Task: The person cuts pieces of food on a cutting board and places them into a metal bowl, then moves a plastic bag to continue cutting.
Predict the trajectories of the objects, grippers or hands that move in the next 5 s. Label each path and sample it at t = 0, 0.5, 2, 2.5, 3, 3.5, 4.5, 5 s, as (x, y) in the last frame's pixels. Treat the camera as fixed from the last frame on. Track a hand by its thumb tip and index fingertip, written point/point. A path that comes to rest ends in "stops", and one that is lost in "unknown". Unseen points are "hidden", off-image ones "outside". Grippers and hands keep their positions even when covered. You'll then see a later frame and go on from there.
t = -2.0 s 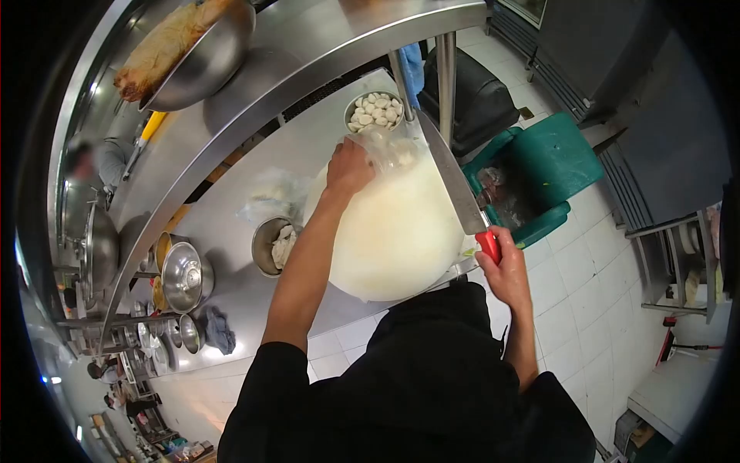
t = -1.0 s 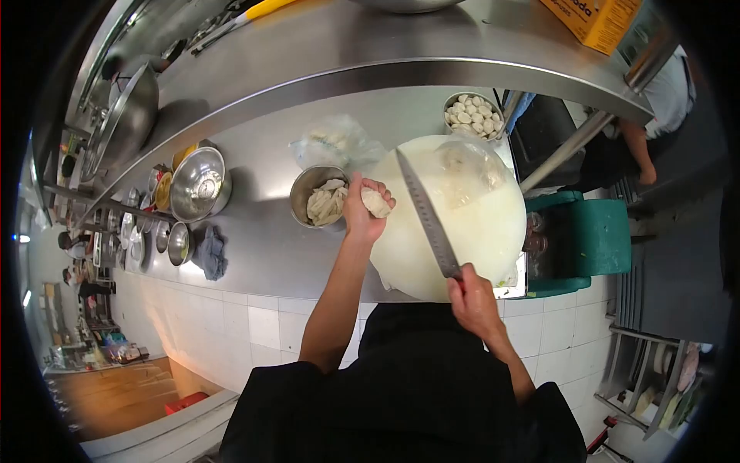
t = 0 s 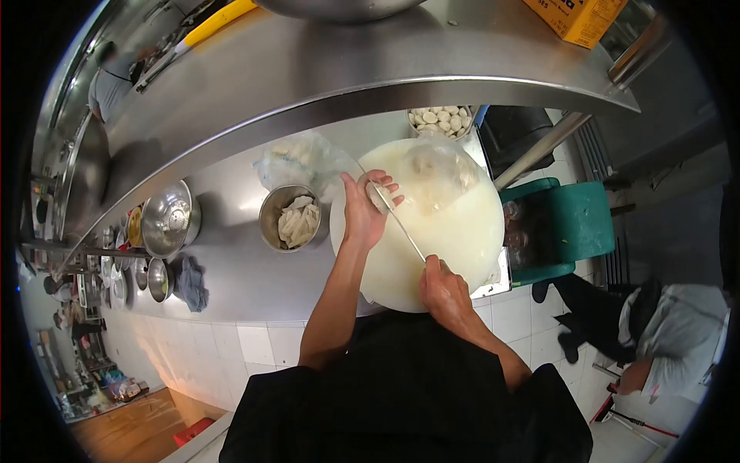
red-handled chef's knife: (402, 228) (408, 239) (427, 245) (422, 244) (446, 264) (438, 256) (453, 251) (446, 260)
pale food piece: (378, 197) (377, 190) (403, 191) (396, 203) (412, 233) (409, 228) (375, 218) (390, 252)
left hand: (346, 172)/(379, 177) (392, 196)/(374, 162) (410, 198)/(406, 168) (402, 196)/(395, 178) (404, 245)/(422, 223) (398, 232)/(411, 218) (374, 235)/(379, 195) (395, 272)/(389, 236)
right hand: (424, 277)/(432, 272) (426, 282)/(434, 276) (443, 288)/(452, 282) (441, 289)/(449, 285) (478, 302)/(480, 296) (468, 294)/(471, 287) stops

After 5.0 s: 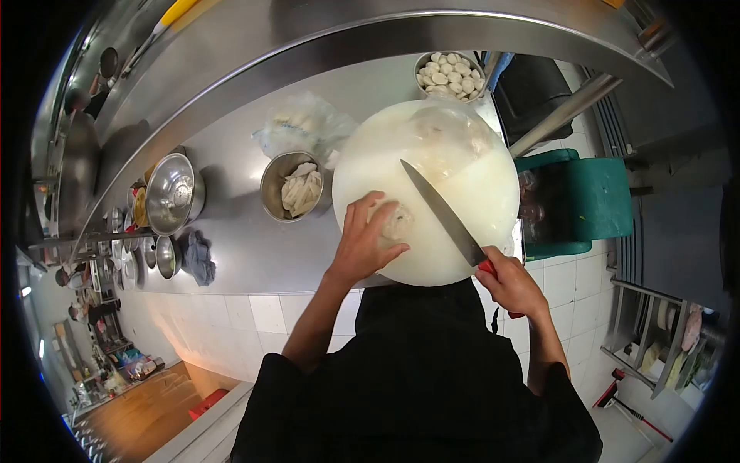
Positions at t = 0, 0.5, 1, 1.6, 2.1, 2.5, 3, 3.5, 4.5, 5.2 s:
red-handled chef's knife: (456, 231) (428, 244) (428, 246) (430, 251) (413, 226) (417, 229) (416, 239) (413, 238) (411, 232) (405, 241)
pale food piece: (394, 222) (397, 226) (398, 224) (400, 225) (393, 228) (398, 226) (398, 223) (399, 217) (404, 209) (399, 208)
left hand: (400, 244)/(393, 205) (386, 239)/(396, 222) (387, 238)/(397, 220) (387, 237)/(397, 221) (386, 237)/(394, 220) (383, 237)/(391, 226) (384, 235)/(393, 224) (381, 234)/(388, 226) (375, 232)/(381, 226) (375, 227)/(380, 222)
right hand: (477, 273)/(481, 260) (463, 291)/(464, 286) (467, 305)/(468, 299) (468, 308)/(469, 305) (440, 274)/(446, 268) (452, 282)/(455, 276) (446, 290)/(449, 282) (448, 287)/(452, 279) (444, 279)/(449, 271) (446, 289)/(447, 282)

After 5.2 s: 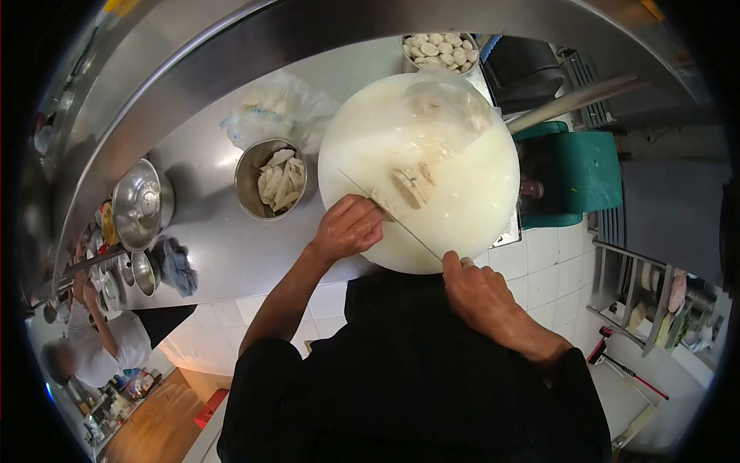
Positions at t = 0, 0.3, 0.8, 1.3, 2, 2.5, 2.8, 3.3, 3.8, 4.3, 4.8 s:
red-handled chef's knife: (409, 231) (407, 226) (440, 214) (516, 206) (502, 192) (491, 197) (491, 198) (483, 199) (492, 198) (485, 190) (486, 182)
pale food piece: (398, 194) (398, 195) (393, 197) (409, 193) (278, 183) (269, 186) (268, 190) (287, 169) (270, 191) stops
left hand: (372, 217)/(379, 213) (371, 215)/(378, 211) (370, 221)/(381, 212) (393, 208)/(436, 200) (274, 163)/(277, 152) (258, 177)/(258, 155) (249, 177)/(242, 153) (283, 178)/(278, 172) (256, 195)/(257, 183) (293, 165)/(286, 162) (257, 188)/(252, 173)
right hand: (458, 279)/(459, 273) (452, 271)/(453, 263) (466, 260)/(478, 249) (516, 258)/(518, 252) (506, 243)/(509, 240) (497, 246)/(502, 242) (497, 248)/(503, 245) (492, 247)/(495, 241) (498, 244)/(502, 241) (493, 237)/(499, 228) (494, 231)/(498, 227)

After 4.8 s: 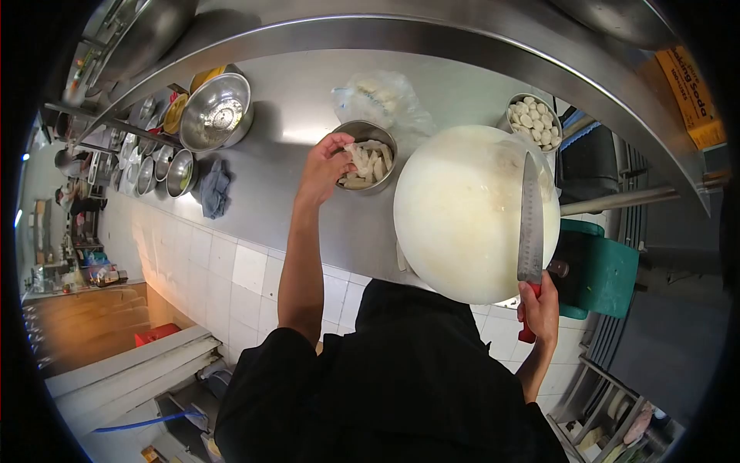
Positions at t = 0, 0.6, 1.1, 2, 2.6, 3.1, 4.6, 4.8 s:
red-handled chef's knife: (531, 241) (553, 255) (557, 273) (465, 239) (463, 241) (470, 234) (477, 251) (472, 246)
pale food piece: hidden hidden (507, 185) (443, 183) (442, 184) (460, 182) (459, 215) (456, 210)
left hand: (350, 154)/(351, 140) (433, 171)/(448, 167) (498, 192)/(515, 168) (424, 149)/(445, 168) (426, 148)/(442, 169) (438, 146)/(464, 159) (446, 217)/(465, 210) (443, 211)/(459, 205)
right hand: (522, 282)/(525, 282) (534, 307)/(540, 288) (536, 319)/(545, 300) (471, 284)/(480, 283) (470, 285)/(479, 286) (475, 280)/(480, 279) (494, 302)/(497, 296) (485, 292)/(490, 287)

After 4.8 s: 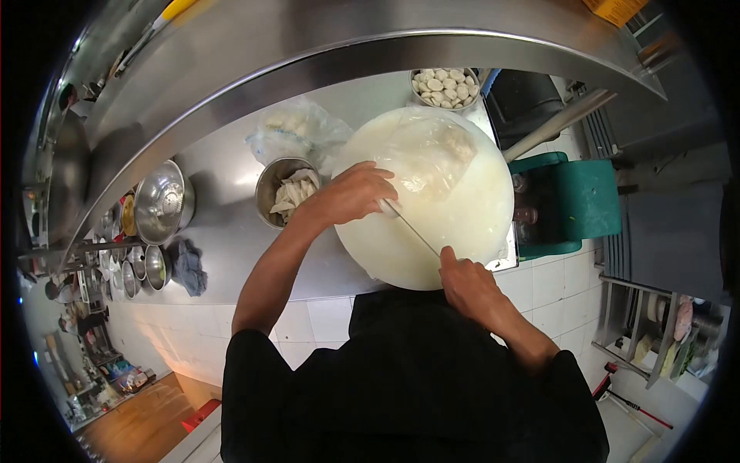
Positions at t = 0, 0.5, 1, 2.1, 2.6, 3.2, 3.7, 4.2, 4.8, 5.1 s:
red-handled chef's knife: (420, 235) (420, 231) (471, 265) (414, 255) (413, 247) (410, 242) (402, 244) (404, 248) (399, 241) (398, 251)
pale food piece: (390, 207) (378, 195) (375, 233) (382, 225) stops
left hand: (378, 213)/(391, 202) (366, 197)/(378, 182) (366, 252)/(365, 234) (373, 243)/(380, 230) (374, 243)/(381, 227) (374, 240)/(381, 227) (366, 242)/(376, 232) (366, 239)/(376, 229) (364, 243)/(370, 234) (364, 240)/(369, 234)
right hand: (450, 274)/(454, 267) (454, 263)/(452, 251) (496, 306)/(503, 297) (455, 304)/(458, 298) (452, 293)/(455, 286) (449, 287)/(451, 280) (442, 285)/(445, 279) (445, 294)/(446, 288) (440, 282)/(442, 275) (440, 292)/(442, 289)

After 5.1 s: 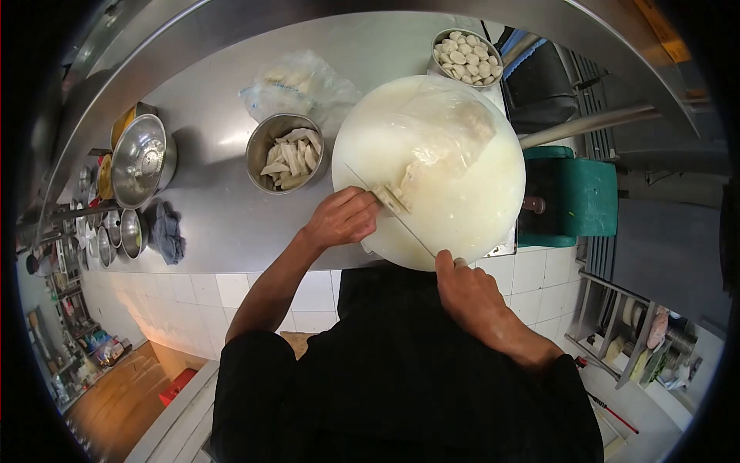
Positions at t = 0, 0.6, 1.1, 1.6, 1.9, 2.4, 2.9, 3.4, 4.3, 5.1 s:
red-handled chef's knife: (408, 228) (425, 214) (474, 197) (480, 195) (485, 199) (481, 198) (484, 198) (501, 204) (518, 209) (509, 199)
pale food piece: (388, 199) (385, 198) (386, 195) (391, 200) (389, 192) (395, 193) (401, 197) (305, 152) (295, 160) (295, 160)
left hand: (368, 212)/(376, 207) (364, 217)/(370, 211) (357, 208)/(355, 196) (373, 194)/(379, 182) (379, 199)/(373, 190) (309, 168)/(309, 159) (388, 198)/(408, 179) (305, 162)/(299, 148) (389, 205)/(394, 190) (282, 152)/(274, 148)
right hand: (449, 276)/(452, 273) (447, 259)/(456, 249) (479, 248)/(489, 244) (487, 246)/(495, 239) (490, 249)/(498, 244) (488, 245)/(494, 243) (487, 249)/(494, 237) (499, 251)/(505, 244) (512, 252)/(515, 246) (506, 244)/(508, 239)

